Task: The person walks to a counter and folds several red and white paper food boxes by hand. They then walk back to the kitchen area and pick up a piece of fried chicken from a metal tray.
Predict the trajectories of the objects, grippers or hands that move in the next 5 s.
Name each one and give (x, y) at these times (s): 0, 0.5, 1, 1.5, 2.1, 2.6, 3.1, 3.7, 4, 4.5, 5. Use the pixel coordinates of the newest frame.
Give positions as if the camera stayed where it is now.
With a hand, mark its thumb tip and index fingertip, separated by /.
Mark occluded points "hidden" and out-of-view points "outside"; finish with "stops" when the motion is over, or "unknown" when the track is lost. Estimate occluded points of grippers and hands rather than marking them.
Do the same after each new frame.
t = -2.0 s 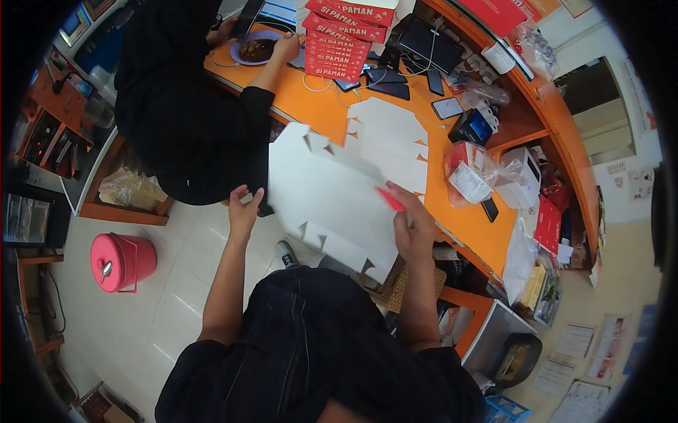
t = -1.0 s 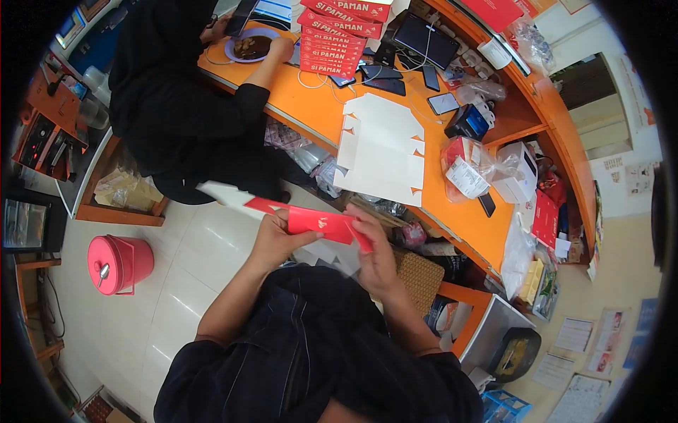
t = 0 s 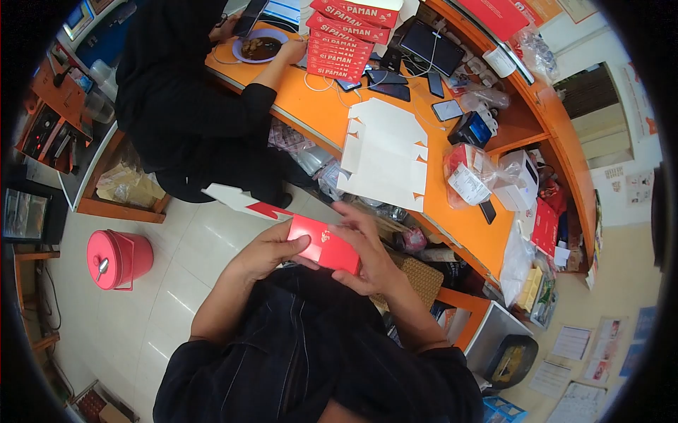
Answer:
red and white paper food box: (309, 237) (319, 214) (331, 216) (280, 222) (322, 186) (370, 245) (372, 243) (363, 218) (356, 222) (340, 211) outside
left hand: (306, 235)/(321, 230) (274, 210)/(283, 209) (311, 219)/(316, 205) (318, 245)/(315, 220) (273, 197)/(267, 182) (332, 269)/(338, 223) (354, 273)/(354, 234) (341, 241)/(345, 220) (338, 236)/(341, 217) (314, 206)/(310, 199) (237, 179)/(247, 168)
right hand: (331, 274)/(330, 232) (335, 262)/(334, 245) (330, 253)/(340, 240) (328, 254)/(347, 226) (344, 233)/(330, 233) (361, 239)/(364, 220) (370, 244)/(371, 222) (393, 228)/(390, 230) (378, 228)/(382, 235) (336, 237)/(344, 231) (378, 32)/(370, 18)

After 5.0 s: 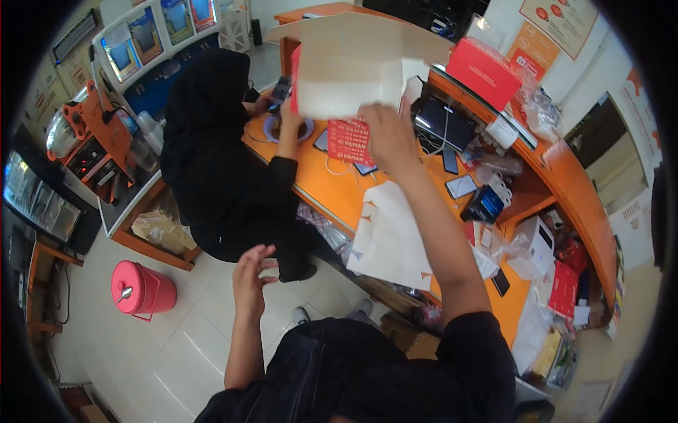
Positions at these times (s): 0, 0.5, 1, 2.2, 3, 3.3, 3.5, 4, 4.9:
red and white paper food box: (352, 76) (371, 74) (378, 66) stops
red and white paper food box: (390, 238) (390, 238) (403, 230) (435, 231) (400, 341) (428, 413) outside outside (321, 333)
left hand: (254, 254)/(263, 246) (278, 281)/(280, 276) (372, 250)/(356, 230) (379, 249)/(379, 240) (352, 317)/(382, 315) (413, 405)/(426, 394) outside outside (293, 323)/(296, 309)
right hand: (373, 129)/(366, 116) (396, 119)/(402, 106) (419, 262)/(437, 258) (476, 305)/(464, 257) (400, 372)/(389, 358) outside/(445, 422) outside outside (302, 358)/(320, 354)

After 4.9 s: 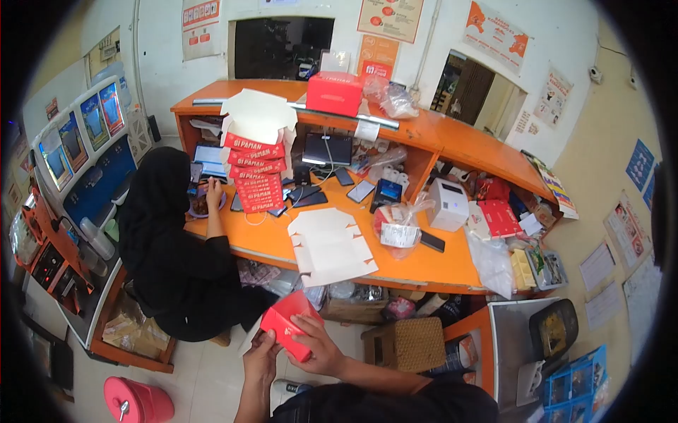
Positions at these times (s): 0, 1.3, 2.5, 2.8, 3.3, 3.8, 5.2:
red and white paper food box: (290, 321) (274, 306) (282, 292) (289, 291) (290, 292) (260, 280) (256, 118)
left hand: (269, 333)/(267, 323) (262, 337)/(237, 302) (281, 305)/(273, 290) (286, 299)/(274, 285) (281, 296)/(267, 290) (234, 303)/(231, 300) (253, 314)/(248, 310)
right hand: (290, 355)/(298, 336) (272, 304)/(263, 294) (304, 267)/(308, 274) (300, 290)/(308, 293) (290, 290)/(299, 295) (287, 308)/(283, 303) (340, 285)/(330, 270)

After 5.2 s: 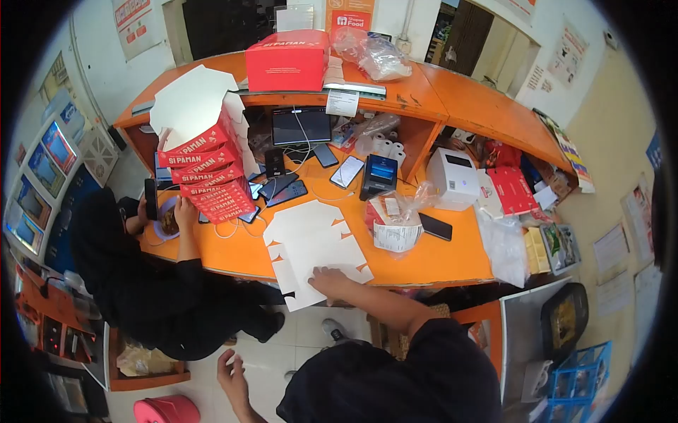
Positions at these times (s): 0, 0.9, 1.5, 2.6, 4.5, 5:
red and white paper food box: (315, 252) (309, 210) (262, 306) (243, 361) (227, 368) (247, 328)
left hand: (236, 358)/(232, 352) (262, 362)/(259, 347) (284, 351)/(283, 343) (257, 365)/(244, 350) (247, 359)/(238, 340) (215, 353)/(200, 340)
right hand: (330, 302)/(317, 284) (327, 232)/(329, 230) (280, 321)/(282, 284) (260, 371)/(235, 346) (258, 362)/(246, 329) (283, 337)/(285, 339)

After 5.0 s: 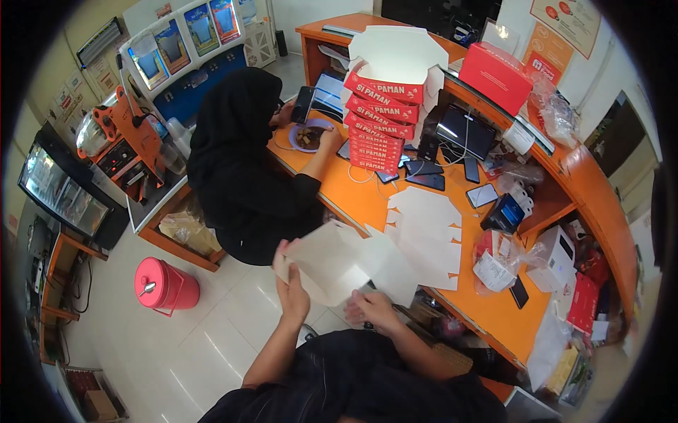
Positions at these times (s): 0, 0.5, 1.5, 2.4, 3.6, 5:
red and white paper food box: (344, 264) (379, 288) (376, 268) (367, 208) (391, 186) (391, 186)
red and white paper food box: (426, 235) (426, 235) (426, 235) (433, 236) (455, 197) (319, 266)
left hand: (299, 267)/(293, 248) (352, 315)/(349, 281) (358, 286)/(358, 273) (331, 197)/(334, 198) (390, 266)/(382, 260) (301, 319)/(297, 305)
right hand: (358, 293)/(355, 295) (371, 289)/(367, 277) (402, 263)/(396, 274) (413, 280)/(420, 270) (496, 218)/(495, 214) (391, 310)/(394, 294)

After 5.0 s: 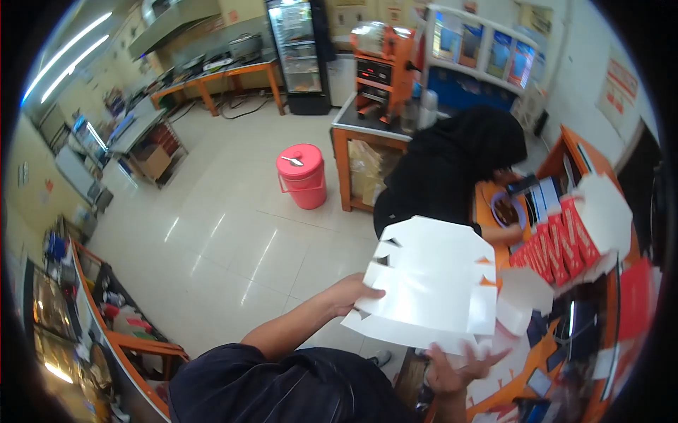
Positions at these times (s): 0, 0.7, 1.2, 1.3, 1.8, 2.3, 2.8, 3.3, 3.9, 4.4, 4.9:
red and white paper food box: (429, 283) (178, 297) (152, 277) (150, 268) (126, 233) (110, 225) (117, 249) (137, 237) (194, 337) (254, 404) (339, 340)
left hand: (385, 292)/(390, 284) (176, 295)/(185, 290) (163, 277)/(164, 271) (159, 269)/(161, 263) (122, 248)/(129, 245) (118, 230)/(118, 232) (126, 241)/(129, 239) (136, 241)/(135, 231) (172, 324)/(187, 317) (236, 388)/(249, 390) (319, 322)/(334, 319)
right hand: (439, 353)/(460, 344) (195, 292)/(185, 293) (165, 276)/(156, 269) (163, 267)/(151, 264) (142, 237)/(129, 229) (128, 233)/(120, 221) (129, 245)/(132, 226) (160, 251)/(161, 259) (196, 329)/(205, 322) (244, 387)/(263, 388) (343, 373)/(335, 366)

